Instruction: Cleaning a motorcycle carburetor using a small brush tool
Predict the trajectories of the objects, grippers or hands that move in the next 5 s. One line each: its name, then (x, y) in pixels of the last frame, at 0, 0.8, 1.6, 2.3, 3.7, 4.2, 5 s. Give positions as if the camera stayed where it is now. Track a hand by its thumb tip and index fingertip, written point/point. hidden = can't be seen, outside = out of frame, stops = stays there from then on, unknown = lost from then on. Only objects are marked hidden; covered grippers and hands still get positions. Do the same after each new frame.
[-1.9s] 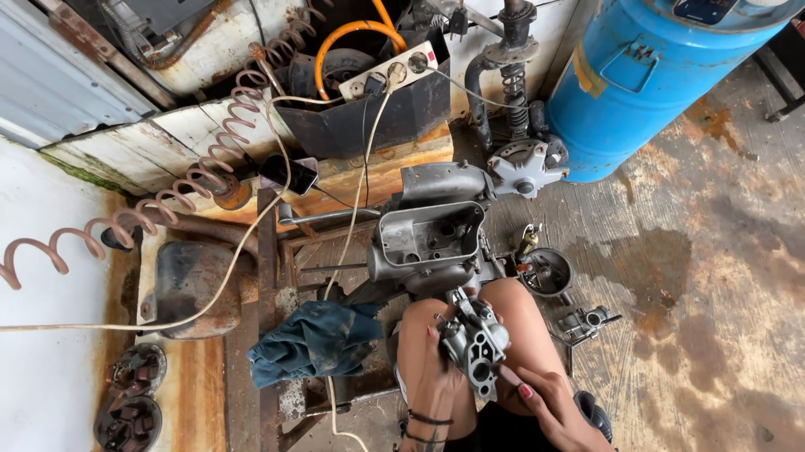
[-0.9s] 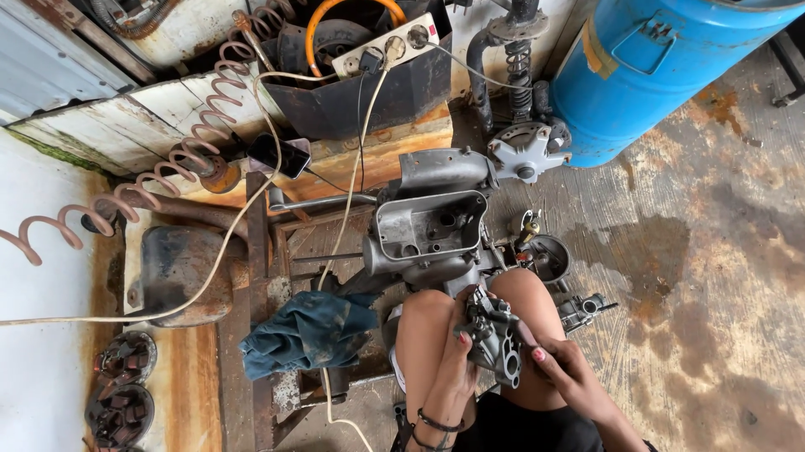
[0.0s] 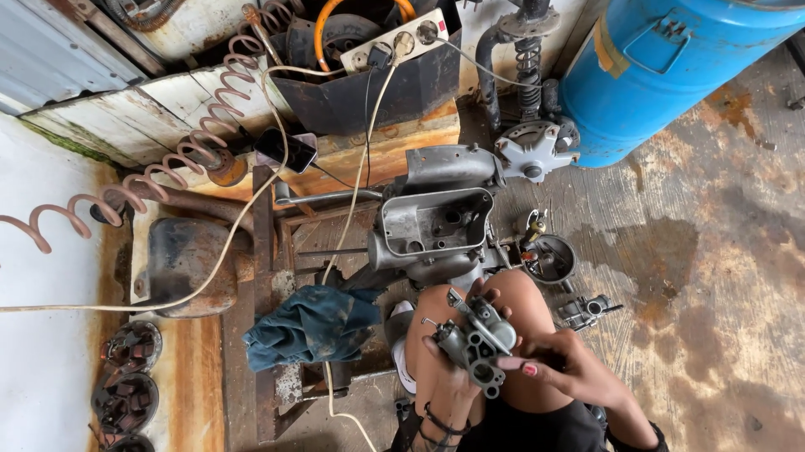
small pink brush with dark handle: (531, 363) (538, 364) (536, 373) (535, 365) (525, 385) (527, 392) (522, 396)
left hand: (423, 340)/(479, 291) (437, 349)/(474, 302) stops
right hand: (519, 369)/(506, 368) (529, 372)/(522, 377) (530, 378)/(527, 382) (528, 379)/(531, 387) (525, 385)/(524, 387) (526, 391)/(528, 394) (519, 399)/(515, 390)

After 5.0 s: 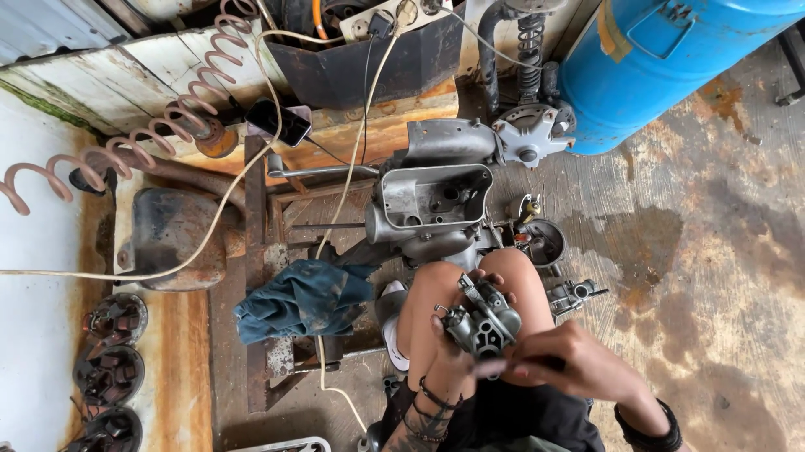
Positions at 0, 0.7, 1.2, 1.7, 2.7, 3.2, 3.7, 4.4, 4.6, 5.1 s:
small pink brush with dark handle: (516, 365) (517, 354) (518, 362) (521, 362) (522, 360) (523, 359) (524, 357) (522, 349) (525, 342) (526, 343)
right hand: (513, 369)/(508, 360) (515, 357)/(516, 354) (516, 362)/(522, 365) (518, 363)/(522, 365) (518, 359)/(523, 360) stops

